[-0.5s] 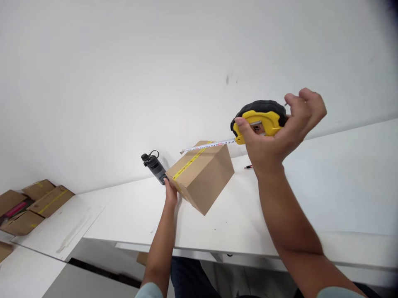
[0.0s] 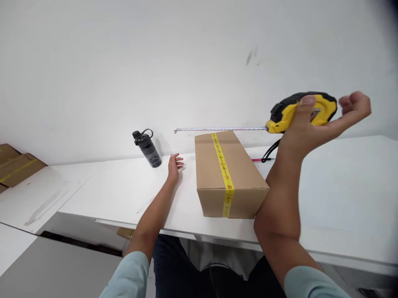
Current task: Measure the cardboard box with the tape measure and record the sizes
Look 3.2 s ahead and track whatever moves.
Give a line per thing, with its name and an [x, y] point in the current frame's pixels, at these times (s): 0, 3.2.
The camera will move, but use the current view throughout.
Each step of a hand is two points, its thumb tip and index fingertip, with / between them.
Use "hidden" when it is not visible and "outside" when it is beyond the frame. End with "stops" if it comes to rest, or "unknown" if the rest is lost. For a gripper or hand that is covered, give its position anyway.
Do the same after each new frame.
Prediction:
yellow and black tape measure: [302, 112] [255, 124]
left hand: [169, 150]/[179, 153] [200, 140]/[198, 141]
right hand: [302, 106]/[347, 96] [280, 108]/[262, 112]

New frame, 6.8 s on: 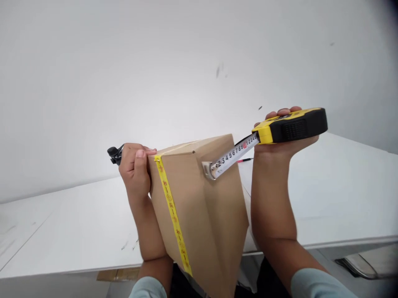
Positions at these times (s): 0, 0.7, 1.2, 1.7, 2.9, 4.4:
cardboard box with yellow tape: [199, 211] [197, 215] [196, 215] [196, 194] [200, 163] [201, 162]
yellow and black tape measure: [291, 126] [267, 130] [256, 130] hidden [273, 131] [272, 129]
left hand: [141, 151]/[155, 157] [145, 159]/[156, 155] [185, 263]/[175, 154] [167, 183]/[165, 176] [178, 157]/[186, 150] [190, 166]/[189, 150]
right hand: [315, 116]/[294, 112] [294, 121]/[267, 119] [287, 118]/[258, 121] unknown

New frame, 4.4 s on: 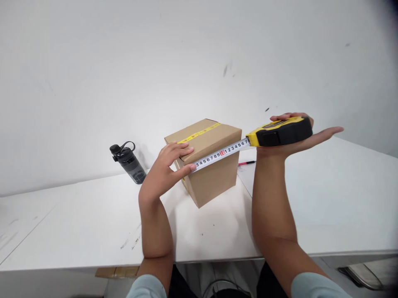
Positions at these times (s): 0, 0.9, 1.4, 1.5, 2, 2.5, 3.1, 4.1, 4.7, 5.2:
yellow and black tape measure: [280, 132] [292, 131] [291, 131] [292, 130] [291, 132] [294, 132] [291, 132] stops
left hand: [194, 167]/[193, 150] [196, 172]/[197, 156] [195, 171]/[198, 154] [195, 171]/[198, 154] [199, 172]/[199, 154] [200, 174]/[199, 157] [200, 173]/[198, 156] [201, 171]/[199, 153] [200, 168]/[198, 151] [199, 160]/[201, 151]
right hand: [354, 135]/[291, 123] [374, 134]/[302, 120] [371, 136]/[301, 120] [371, 136]/[302, 120] [366, 136]/[299, 122] [370, 140]/[303, 122] [368, 136]/[300, 124] [354, 139]/[296, 124] [359, 136]/[298, 123] [353, 136]/[298, 125]

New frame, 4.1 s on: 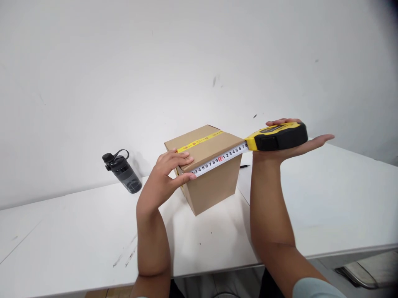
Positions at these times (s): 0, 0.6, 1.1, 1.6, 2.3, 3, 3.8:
yellow and black tape measure: [278, 137] [279, 136] [278, 134] [280, 135] [215, 160] [208, 166] [209, 168]
red and black pen: [244, 166] [244, 166] [244, 166] [244, 166] [244, 166] [243, 166] [255, 159]
left hand: [196, 177]/[193, 160] [196, 174]/[193, 158] [194, 167]/[195, 158] [205, 183]/[196, 151] [217, 180]/[207, 149] [220, 180]/[202, 166] [215, 181]/[205, 171]
right hand: [333, 143]/[282, 130] [337, 140]/[283, 129] [332, 140]/[284, 131] [286, 129]/[273, 134] [261, 135]/[218, 137] [240, 163]/[239, 155] [248, 159]/[254, 163]

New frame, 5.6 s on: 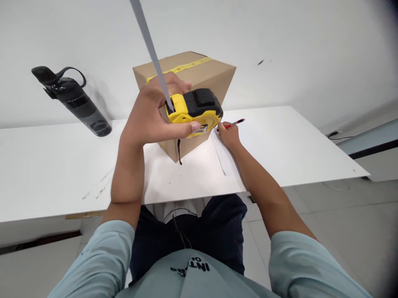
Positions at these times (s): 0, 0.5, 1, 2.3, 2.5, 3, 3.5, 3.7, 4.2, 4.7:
yellow and black tape measure: [194, 112] [194, 111] [194, 112] [194, 114] [195, 114] [194, 114] [193, 116] [192, 115] [197, 117] [262, 92]
red and black pen: [232, 125] [231, 124] [230, 123] [235, 123] [232, 123] [232, 123] [218, 134] [212, 136] stops
left hand: [195, 128]/[183, 115] [196, 130]/[184, 114] [197, 129]/[180, 118] [201, 130]/[184, 116] [198, 130]/[183, 116] [196, 129]/[182, 115] [196, 130]/[181, 116] [196, 129]/[181, 116] [199, 129]/[189, 113] [192, 112]/[178, 68]
right hand: [218, 123]/[220, 131] [218, 123]/[219, 131] [217, 122]/[220, 131] [223, 121]/[221, 130] [221, 123]/[222, 131] [221, 122]/[221, 130] [210, 127]/[213, 124] [212, 127]/[212, 125] [241, 76]/[191, 84] [336, 90]/[271, 75]

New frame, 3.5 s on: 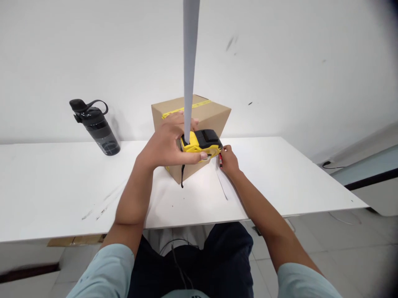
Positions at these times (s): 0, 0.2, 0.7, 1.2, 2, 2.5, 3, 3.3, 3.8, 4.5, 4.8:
yellow and black tape measure: [201, 144] [200, 143] [204, 146] [256, 131] [250, 124] [258, 120] [247, 112] [247, 112] [246, 121] [222, 120] [224, 112]
left hand: [203, 156]/[191, 144] [203, 155]/[191, 144] [206, 155]/[197, 142] [201, 141]/[190, 109] [177, 118]/[183, 126] [189, 133]/[196, 131] [188, 127]/[193, 128] [188, 125]/[191, 129] [212, 160]/[218, 117] [203, 139]/[218, 116] [199, 136]/[209, 109]
right hand: [213, 151]/[215, 149] [214, 152]/[214, 150] [239, 120]/[200, 120] [307, 137]/[261, 120] [268, 110]/[254, 116] [283, 122]/[275, 112] [269, 114]/[262, 103] [268, 114]/[264, 104] [282, 113]/[280, 104] [252, 116]/[235, 95] [199, 146]/[253, 75]

